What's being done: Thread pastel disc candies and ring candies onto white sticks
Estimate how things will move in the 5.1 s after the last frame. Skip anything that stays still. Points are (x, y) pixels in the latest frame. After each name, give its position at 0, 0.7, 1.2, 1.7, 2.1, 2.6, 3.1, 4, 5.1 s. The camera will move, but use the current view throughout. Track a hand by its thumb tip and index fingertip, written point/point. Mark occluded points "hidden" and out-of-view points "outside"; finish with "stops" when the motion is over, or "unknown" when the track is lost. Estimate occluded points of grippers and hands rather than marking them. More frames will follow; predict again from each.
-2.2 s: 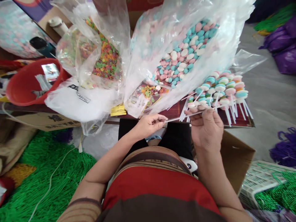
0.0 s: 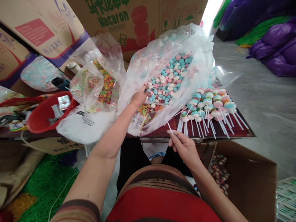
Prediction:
white stick: (171, 129) (167, 109) (165, 111) (170, 124) (164, 134) (162, 132) (163, 134) (164, 135) (169, 129)
blue disc candy pair: hidden (155, 110) (155, 109) (154, 118) (156, 120) (156, 121) (155, 125) (158, 127) (169, 129)
left hand: (147, 93)/(148, 91) (155, 107)/(152, 106) (155, 108)/(157, 105) (158, 117)/(157, 113) (157, 117)/(155, 117) (157, 120)/(156, 118) (159, 125)/(154, 123) (161, 128)/(158, 126) (143, 111)/(145, 112)
right hand: (170, 134)/(166, 132) (157, 107)/(157, 107) (154, 108)/(161, 111) (161, 123)/(161, 119) (159, 134)/(155, 132) (160, 134)/(156, 136) (162, 137)/(157, 141) (162, 138)/(158, 142) (170, 132)/(167, 136)

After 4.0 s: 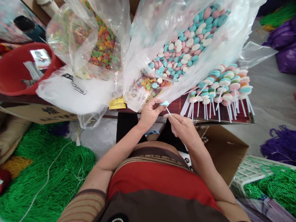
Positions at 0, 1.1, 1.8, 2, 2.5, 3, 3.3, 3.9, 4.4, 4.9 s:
white stick: (169, 113) (176, 107) (163, 101) (165, 99) (161, 101) (162, 99) (171, 97) (179, 100) (176, 101) (175, 103)
blue disc candy pair: (164, 104) (176, 107) (164, 102) (166, 101) (162, 102) (161, 96) (171, 98) (179, 102) (176, 103) (175, 104)
yellow ring candy: hidden hidden (153, 86) (152, 88) (153, 88) (160, 91) (171, 94) (179, 98) (176, 100) (175, 100)
left hand: (169, 104)/(164, 103) (146, 86)/(147, 87) (152, 85)/(151, 86) (152, 87)/(151, 87) (151, 87)/(150, 90) (156, 85)/(156, 93) (151, 83)/(154, 84) (158, 82)/(159, 81) (157, 78)/(158, 80) (151, 83)/(154, 85)
right hand: (167, 115)/(161, 120) (177, 110)/(171, 115) (164, 107)/(161, 112) (165, 106)/(161, 111) (164, 108)/(162, 114) (160, 97)/(159, 103) (171, 99)/(168, 106) (179, 104)/(173, 110) (178, 105)/(171, 110) (176, 105)/(170, 111)

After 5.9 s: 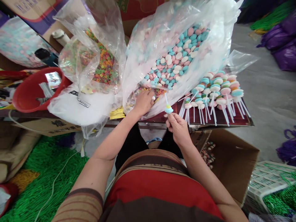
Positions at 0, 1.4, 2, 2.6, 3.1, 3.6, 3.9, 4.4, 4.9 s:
white stick: (168, 109) (161, 120) (163, 122) (168, 124) (171, 122) (167, 122) (178, 115) (174, 117) (172, 118)
blue disc candy pair: (169, 110) (161, 120) (163, 121) (167, 122) (170, 119) (167, 123) (178, 117) (174, 119) (172, 119)
yellow ring candy: (168, 107) (159, 116) (161, 117) (166, 118) (169, 117) (174, 114) (178, 113) (174, 115) (172, 116)
white and blue disc candy pair: (153, 97) (152, 103) (155, 107) (163, 109) (166, 113) (167, 117) (177, 108) (173, 111) (171, 112)
left hand: (150, 99)/(153, 96) (153, 101)/(152, 103) (158, 107)/(154, 106) (161, 112)/(165, 106) (162, 116)/(167, 109) (165, 112)/(172, 113) (148, 102)/(150, 103) (146, 103)/(149, 104) (150, 104)/(152, 105)
right hand: (168, 112)/(166, 116) (162, 126)/(157, 127) (165, 126)/(159, 129) (169, 128)/(166, 132) (168, 121)/(167, 126) (164, 123)/(165, 129) (175, 118)/(173, 121) (173, 120)/(171, 124) (171, 122)/(169, 125)

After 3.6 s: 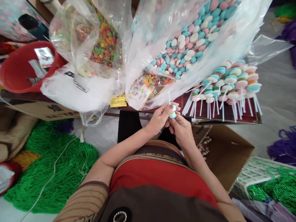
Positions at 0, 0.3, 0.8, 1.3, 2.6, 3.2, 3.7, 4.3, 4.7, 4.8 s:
white stick: (172, 113) (186, 107) (181, 109) (178, 110) (171, 109) (182, 106) (184, 105) (194, 85) (186, 94) (186, 94)
blue disc candy pair: (173, 115) (186, 109) (181, 111) (178, 111) (171, 109) (182, 108) (183, 106) (193, 85) (185, 94) (185, 94)
yellow ring candy: (181, 106) (186, 104) (181, 107) (178, 108) (170, 106) (182, 104) (184, 103) (195, 81) (187, 89) (186, 89)
white and blue disc candy pair: (173, 108) (186, 100) (181, 102) (177, 103) (169, 102) (181, 100) (184, 98) (197, 74) (187, 83) (187, 83)
green ring candy: hidden hidden hidden hidden (168, 98) (181, 95) (184, 94) (199, 68) (188, 76) (189, 76)
white and blue disc candy pair: hidden hidden hidden hidden hidden hidden hidden (179, 81) (174, 96) (175, 96)
left hand: (173, 103)/(179, 105) (153, 91)/(154, 92) (150, 92)/(153, 93) (154, 93)/(157, 95) (168, 97)/(171, 97) (160, 66)/(163, 66) (167, 68)/(169, 69) (180, 81)/(175, 82) (174, 91)/(170, 90) (175, 93)/(171, 92)
right hand: (170, 115)/(169, 121) (182, 110)/(178, 113) (179, 112)/(176, 116) (178, 114)/(173, 117) (170, 110)/(166, 115) (181, 109)/(174, 114) (183, 108)/(175, 113) (183, 89)/(181, 91) (179, 95)/(178, 103) (177, 95)/(176, 101)

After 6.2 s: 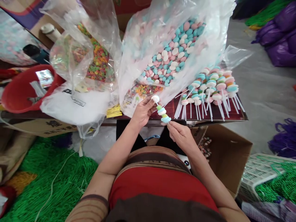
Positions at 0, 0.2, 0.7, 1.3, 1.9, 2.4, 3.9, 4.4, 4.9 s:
white stick: (165, 118) (165, 119) (165, 118) (163, 116) (167, 112) (212, 76) (210, 80) stops
blue disc candy pair: (166, 119) (166, 120) (166, 119) (164, 117) (167, 113) (212, 74) stops
white and blue disc candy pair: (161, 111) (162, 112) (162, 111) (159, 110) (162, 106) (213, 66) (214, 69) stops
white and blue disc candy pair: (155, 99) (155, 99) (157, 102) (153, 102) (156, 99) (216, 59) (216, 63) stops
white stick: hidden hidden hidden hidden hidden hidden (161, 104) (161, 119) (161, 117)
left hand: (157, 97)/(156, 98) (156, 98)/(155, 96) (158, 103)/(158, 99) (151, 92)/(156, 98) (149, 92)/(154, 94) (145, 98)/(146, 96) (157, 125)/(160, 116) (161, 107)/(163, 103) (150, 96)/(149, 98)
right hand: (166, 124)/(160, 127) (166, 124)/(162, 128) (166, 122)/(160, 126) (166, 120)/(166, 125) (173, 116)/(169, 121) (207, 79)/(206, 84) (156, 114)/(156, 117) (159, 123)/(157, 128) (165, 118)/(158, 116)

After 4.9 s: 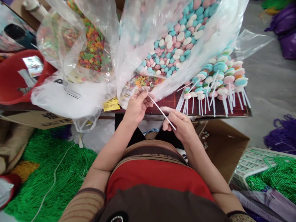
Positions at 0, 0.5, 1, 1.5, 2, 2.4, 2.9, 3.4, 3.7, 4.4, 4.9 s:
white stick: (161, 112) (158, 105) (197, 102) (177, 98) (180, 102) (182, 102) (178, 99) (167, 106) (169, 107) (170, 111) (175, 100)
white and blue disc candy pair: hidden hidden hidden hidden hidden hidden (161, 79) (159, 89) (160, 91) (165, 98) (176, 103)
left hand: (150, 89)/(149, 91) (141, 93)/(141, 95) (166, 104)/(165, 105) (156, 68)/(158, 71) (160, 67)/(161, 67) (168, 75)/(166, 78) (166, 77)/(162, 74) (164, 87)/(158, 86) (165, 92)/(159, 89) (167, 99)/(169, 93) (157, 94)/(162, 89)
right hand: (166, 113)/(158, 111) (166, 111)/(160, 105) (191, 102)/(185, 99) (177, 108)/(171, 104) (180, 110)/(174, 106) (182, 109)/(175, 106) (178, 109)/(174, 98) (170, 114)/(165, 104) (173, 115)/(167, 106) (171, 116)/(165, 114) (174, 105)/(171, 112)

